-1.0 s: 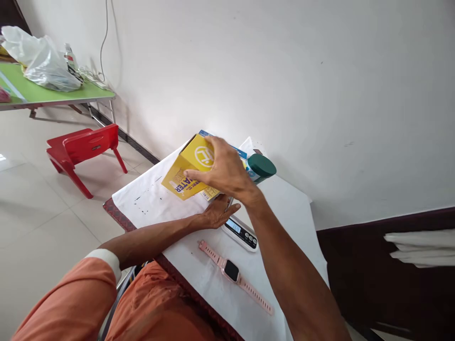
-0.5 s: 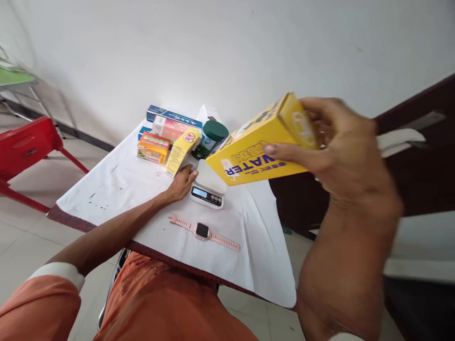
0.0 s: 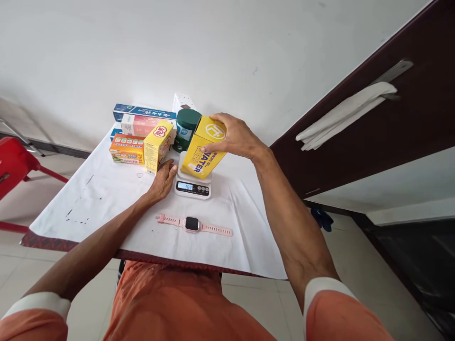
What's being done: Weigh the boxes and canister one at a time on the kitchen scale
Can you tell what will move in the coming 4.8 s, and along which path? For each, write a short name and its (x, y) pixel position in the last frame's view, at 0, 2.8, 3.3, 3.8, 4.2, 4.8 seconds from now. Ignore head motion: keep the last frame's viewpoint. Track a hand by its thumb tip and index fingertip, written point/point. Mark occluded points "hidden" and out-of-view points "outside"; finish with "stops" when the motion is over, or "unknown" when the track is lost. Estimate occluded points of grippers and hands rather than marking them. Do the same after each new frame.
yellow WATER box: (203, 148) (237, 137) (236, 126) (235, 121) stops
green canister: (186, 129) (186, 129) (186, 129) (186, 129) (189, 130) (212, 119)
right hand: (200, 152)/(204, 122) (224, 145)/(243, 141) (224, 140)/(240, 132) (225, 134)/(235, 128) (184, 128)/(201, 112) (209, 115)/(228, 99)

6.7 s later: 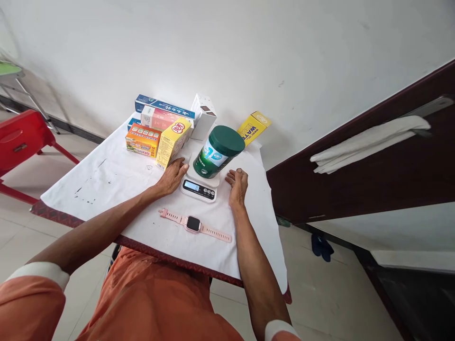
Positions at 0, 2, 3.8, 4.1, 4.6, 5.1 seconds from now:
green canister: (217, 152) (251, 142) (254, 137) stops
white product box: (203, 117) (203, 117) (225, 121) (221, 150) (219, 153) (218, 154)
right hand: (239, 169)/(236, 169) (235, 148)/(247, 144) (237, 134)/(255, 126) (235, 160)/(252, 149) (239, 165)/(247, 147) (252, 163)/(253, 150)

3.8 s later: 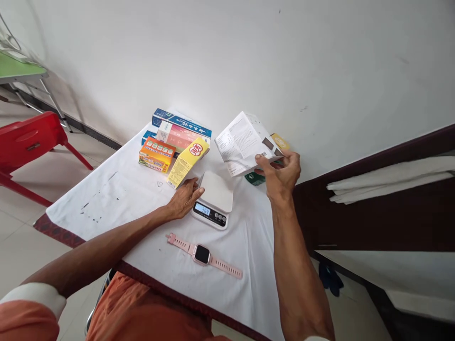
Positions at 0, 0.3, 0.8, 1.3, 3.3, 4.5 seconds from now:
white product box: (246, 145) (240, 178) (239, 183) (237, 183) (256, 146) (251, 151)
right hand: (258, 161)/(277, 153) (254, 190)/(273, 179) (258, 195)/(268, 175) (274, 197)/(274, 179) (242, 160)/(260, 159) (183, 158)/(201, 155)

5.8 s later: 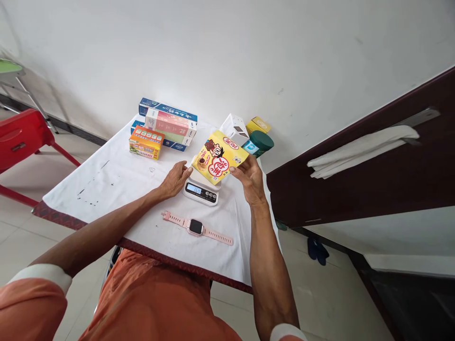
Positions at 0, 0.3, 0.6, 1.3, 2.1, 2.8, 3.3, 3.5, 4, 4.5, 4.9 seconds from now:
yellow cartoon snack box: (219, 158) (219, 158) (219, 158) (219, 158) (260, 164) (258, 153) stops
orange box: (146, 142) (146, 142) (146, 142) (146, 142) (146, 142) (146, 142) (152, 138) (151, 137) (183, 139) (219, 158) (216, 159)
left hand: (191, 168)/(188, 162) (191, 168)/(188, 163) (191, 168)/(188, 162) (188, 169)/(187, 165) (189, 167)/(187, 164) (183, 152)/(176, 133) (165, 142)/(140, 121) (164, 142)/(138, 122) (188, 146)/(169, 116) (225, 166)/(218, 136) (215, 144)/(202, 127)
right hand: (229, 168)/(237, 151) (248, 175)/(240, 173) (237, 179)/(235, 183) (230, 174)/(239, 167) (253, 173)/(262, 169) (246, 181)/(253, 183) (246, 181)/(251, 181) (246, 181)/(250, 180) (246, 179)/(248, 177) stops

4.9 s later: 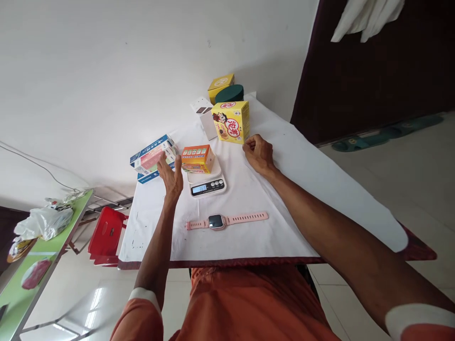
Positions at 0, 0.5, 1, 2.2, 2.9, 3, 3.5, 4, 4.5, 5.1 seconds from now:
orange box: (197, 158) (197, 158) (197, 158) (255, 145) (247, 136) (241, 141) stops
pink toothpaste box: (153, 157) (153, 157) (153, 157) (153, 157) (153, 157) (153, 157) (157, 155) (159, 164) (201, 161) (202, 166)
left hand: (178, 156)/(166, 151) (171, 170)/(163, 160) (189, 162)/(173, 146) (244, 161)/(250, 137) (246, 147)/(241, 127) (248, 147)/(241, 128) (167, 156)/(156, 147) (157, 173)/(154, 161) (200, 172)/(195, 158) (198, 167)/(190, 151)
right hand: (244, 147)/(243, 145) (222, 158)/(225, 158) (220, 169)/(235, 185) (222, 195)/(234, 199) stops

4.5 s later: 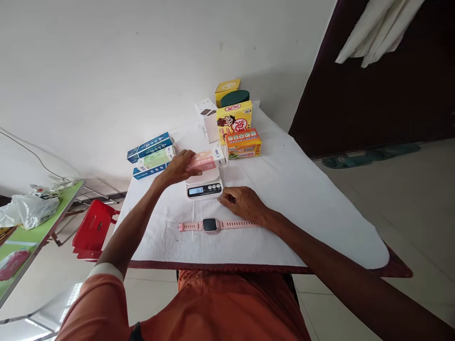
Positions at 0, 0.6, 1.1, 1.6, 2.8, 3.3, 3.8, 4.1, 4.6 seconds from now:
pink toothpaste box: (201, 162) (201, 168) (201, 168) (201, 168) (246, 131) (241, 133) stops
blue toothpaste box: (149, 146) (149, 146) (149, 146) (149, 146) (149, 146) (151, 144) (147, 131) (185, 154) (201, 164)
left hand: (199, 173)/(195, 159) (198, 168)/(190, 151) (166, 177)/(165, 170) (186, 171)/(174, 157) (230, 141)/(223, 127) (161, 151)/(152, 144) (153, 141)/(147, 129) (190, 164)/(190, 146) (207, 173)/(208, 158)

